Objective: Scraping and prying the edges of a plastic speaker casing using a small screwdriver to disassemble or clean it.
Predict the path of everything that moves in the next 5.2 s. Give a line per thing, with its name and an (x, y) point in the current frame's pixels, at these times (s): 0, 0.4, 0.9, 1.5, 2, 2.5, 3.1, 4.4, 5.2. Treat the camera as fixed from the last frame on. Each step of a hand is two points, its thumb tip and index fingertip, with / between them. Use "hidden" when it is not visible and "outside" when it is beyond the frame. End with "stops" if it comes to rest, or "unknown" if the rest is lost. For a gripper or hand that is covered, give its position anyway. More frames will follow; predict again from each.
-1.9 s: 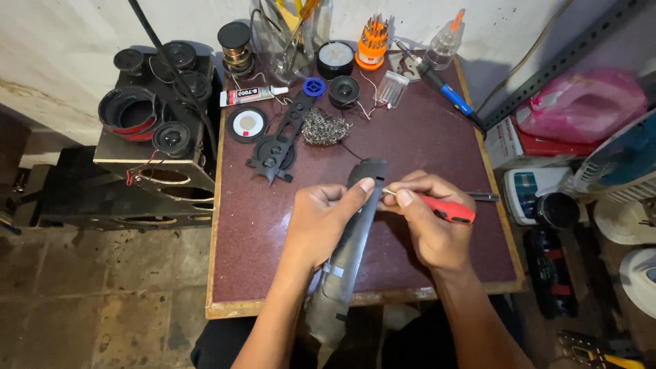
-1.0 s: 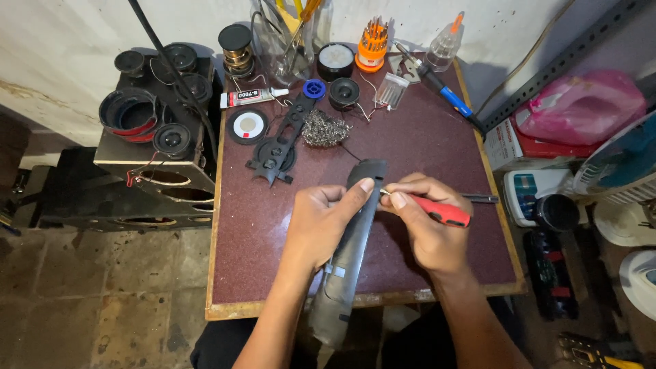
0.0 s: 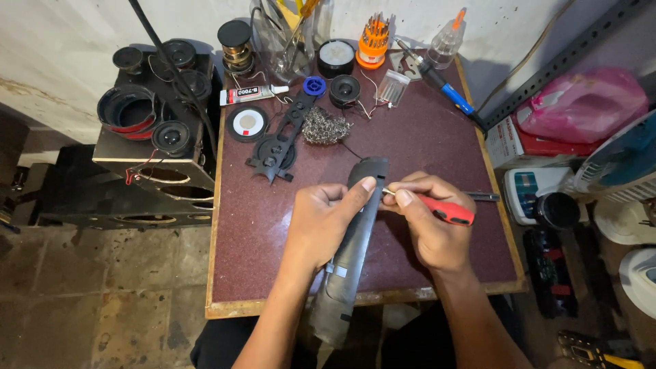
black plastic speaker casing: (351, 249) (350, 250) (353, 247) (350, 247) (347, 246) (358, 251) (368, 255) (367, 259) (348, 248)
small red-handled screwdriver: (436, 207) (434, 207) (428, 212) (430, 204) (426, 195) (454, 194) (443, 203) (440, 193) (442, 196)
left hand: (366, 184)/(356, 216) (367, 183)/(356, 216) (367, 182)/(356, 216) (367, 182)/(358, 216) (361, 183)/(353, 213) (364, 184)/(356, 216) (378, 189)/(360, 227) (378, 196)/(364, 222) (360, 186)/(359, 213)
right hand: (402, 192)/(396, 189) (400, 193)/(394, 189) (390, 193)/(389, 187) (391, 193)/(389, 185) (403, 189)/(390, 180) (422, 175)/(406, 182) (396, 197)/(393, 196) (401, 200)/(398, 198) (446, 159)/(407, 181)

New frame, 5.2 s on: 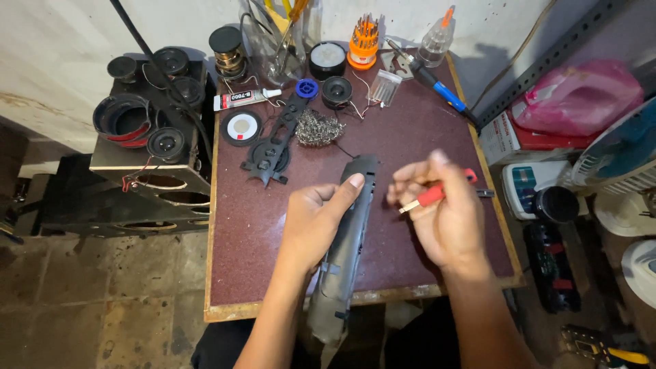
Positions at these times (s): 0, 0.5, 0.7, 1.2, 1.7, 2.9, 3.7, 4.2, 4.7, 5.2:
black plastic speaker casing: (344, 247) (344, 239) (344, 240) (345, 240) (345, 239) (346, 220) stops
small red-handled screwdriver: (435, 193) (430, 196) (422, 201) (419, 201) (419, 212) (412, 221) (414, 275) (407, 260) (404, 255) (407, 254)
left hand: (354, 185)/(354, 212) (349, 176)/(346, 207) (350, 175)/(347, 206) (353, 176)/(350, 207) (355, 177)/(351, 208) (351, 160)/(352, 188) (352, 154)/(319, 196) stops
right hand: (438, 156)/(400, 178) (396, 191)/(393, 180) (388, 197)/(385, 185) (386, 195)/(383, 186) (384, 209)/(383, 205) (379, 214)/(371, 213) (369, 265)/(368, 270) (374, 265)/(367, 266) (373, 262)/(364, 264) (378, 257)/(369, 262)

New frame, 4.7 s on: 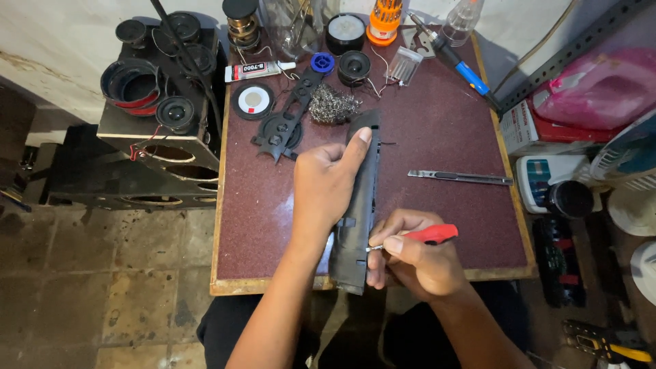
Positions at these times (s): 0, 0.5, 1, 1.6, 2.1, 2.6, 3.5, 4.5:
small red-handled screwdriver: (418, 238) (422, 237) (426, 250) (412, 236) (427, 248) (422, 245) (413, 289) (408, 280)

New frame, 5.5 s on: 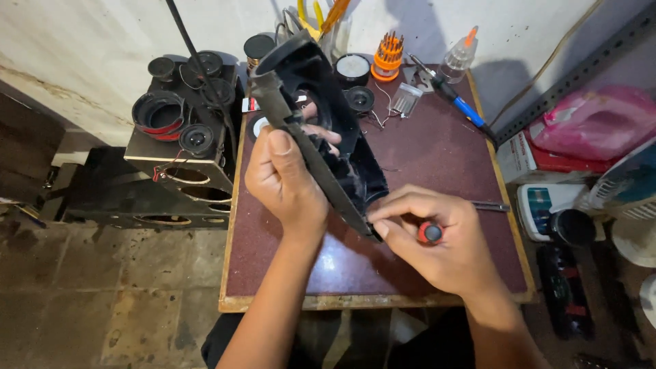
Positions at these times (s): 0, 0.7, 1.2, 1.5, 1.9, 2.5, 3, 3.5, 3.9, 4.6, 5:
black plastic speaker casing: (320, 133) (308, 128) (304, 127) (304, 127) (313, 133) (335, 141) (329, 140) stops
small red-handled screwdriver: (422, 230) (403, 232) (397, 226) (406, 218) (392, 227) (427, 201) (396, 217) (394, 230) (395, 233) (390, 240) (386, 237)
left hand: (274, 135)/(317, 132) (289, 135)/(297, 174) (286, 130)/(292, 172) (282, 129)/(292, 168) (302, 125)/(303, 164) (309, 123)/(323, 144) (337, 122)/(331, 131) (345, 128)/(339, 127) (344, 126)/(336, 131) (341, 123)/(333, 129) (334, 122)/(326, 137)
right hand: (378, 223)/(369, 226) (373, 215)/(369, 215) (376, 208)/(371, 213) (374, 208)/(369, 212) (373, 214)/(370, 214) (408, 181)/(394, 194) (397, 215)/(382, 191) (374, 224)/(362, 212) (371, 226)/(358, 212) (371, 227)/(360, 212) (368, 221)/(359, 207)

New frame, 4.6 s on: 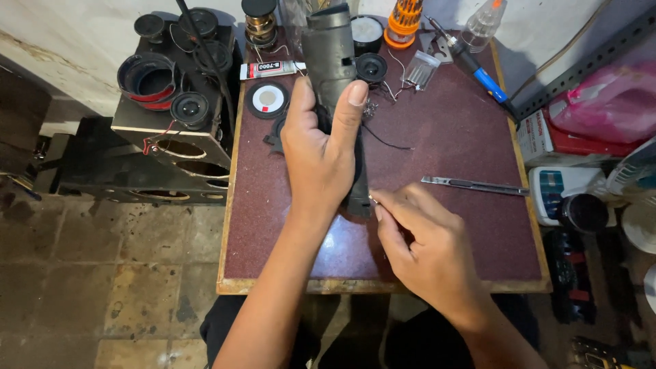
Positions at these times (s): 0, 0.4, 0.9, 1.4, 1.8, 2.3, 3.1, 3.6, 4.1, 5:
black plastic speaker casing: (340, 108) (338, 109) (357, 110) (359, 111) (369, 113) (355, 122) (306, 111) (315, 91) (345, 88) (339, 89)
small red-handled screwdriver: (403, 223) (399, 221) (407, 207) (412, 196) (423, 188) (465, 155) (395, 226) (402, 220) (413, 224) (413, 231)
left hand: (356, 89)/(344, 97) (347, 88)/(336, 106) (334, 102)/(347, 129) (341, 109)/(352, 134) (356, 112)/(363, 131) (326, 104)/(344, 129) (226, 79)/(300, 107) (314, 98)/(280, 67) (358, 104)/(363, 95) (359, 104)/(359, 93)
right hand: (382, 209)/(371, 193) (379, 203)/(370, 186) (390, 183)/(381, 173) (393, 169)/(386, 157) (406, 155)/(399, 144) (482, 123)/(474, 89) (362, 219)/(352, 203) (364, 213)/(371, 187) (390, 211)/(378, 185) (387, 214)/(377, 190)

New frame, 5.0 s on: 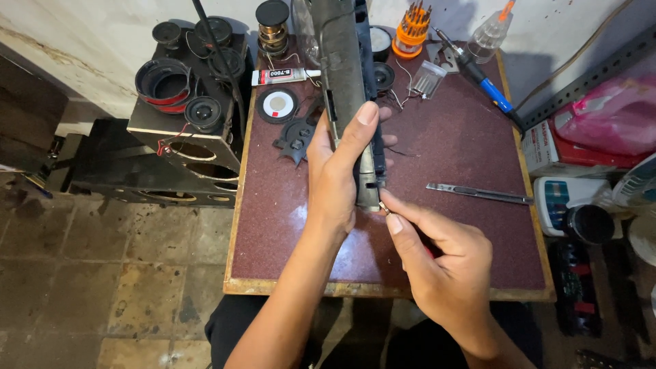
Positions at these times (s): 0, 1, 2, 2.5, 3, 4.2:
black plastic speaker casing: (351, 97) (345, 97) (368, 105) (367, 105) (355, 105) (374, 104)
small red-handled screwdriver: (420, 237) (413, 233) (419, 228) (415, 227) (410, 236) (399, 259)
left hand: (370, 113)/(370, 102) (373, 115)/(365, 109) (392, 121)/(384, 117) (394, 120)/(385, 109) (373, 111)/(373, 114) (356, 109)/(401, 108)
right hand: (395, 219)/(385, 195) (394, 211)/(388, 192) (399, 208)/(392, 188) (393, 207)/(388, 191) (387, 216)/(378, 201) (370, 245)/(361, 229)

